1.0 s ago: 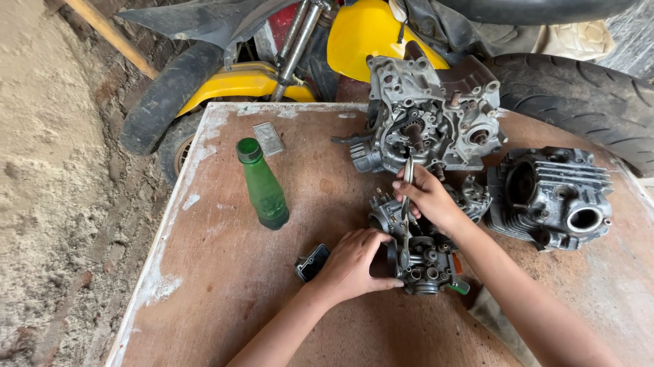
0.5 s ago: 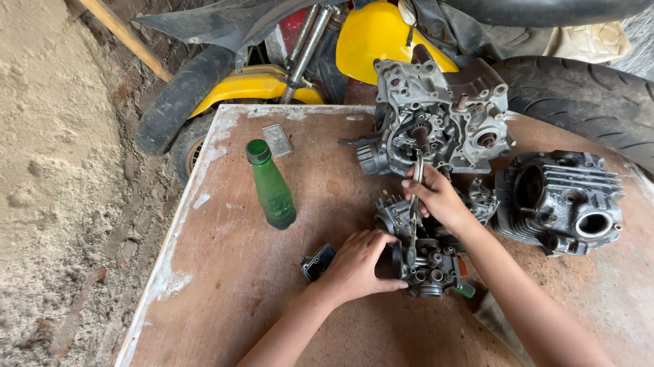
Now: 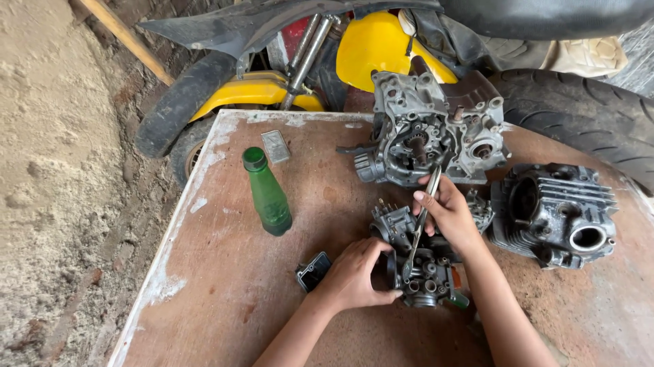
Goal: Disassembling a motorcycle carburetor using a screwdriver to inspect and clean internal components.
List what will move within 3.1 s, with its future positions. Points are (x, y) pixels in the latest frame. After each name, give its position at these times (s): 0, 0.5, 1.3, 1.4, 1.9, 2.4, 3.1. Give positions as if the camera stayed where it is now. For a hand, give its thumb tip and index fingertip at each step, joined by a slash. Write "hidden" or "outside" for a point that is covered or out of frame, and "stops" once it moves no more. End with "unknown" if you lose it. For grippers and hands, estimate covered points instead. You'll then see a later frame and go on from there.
small cleaning brush with a pale handle: (423, 217) (416, 222) (417, 204) (414, 202) (414, 211) (417, 222) (420, 220)
left hand: (395, 293)/(388, 251) (396, 292)/(391, 247) (399, 284)/(392, 242) (398, 285)/(392, 241) (394, 277)/(391, 235) (401, 283)/(396, 241) (401, 285)/(394, 244)
right hand: (419, 193)/(419, 183) (413, 206)/(412, 179) (415, 193)/(411, 164) (414, 193)/(410, 168) (413, 207)/(412, 200) (415, 222)/(417, 215) (418, 218)/(420, 212)

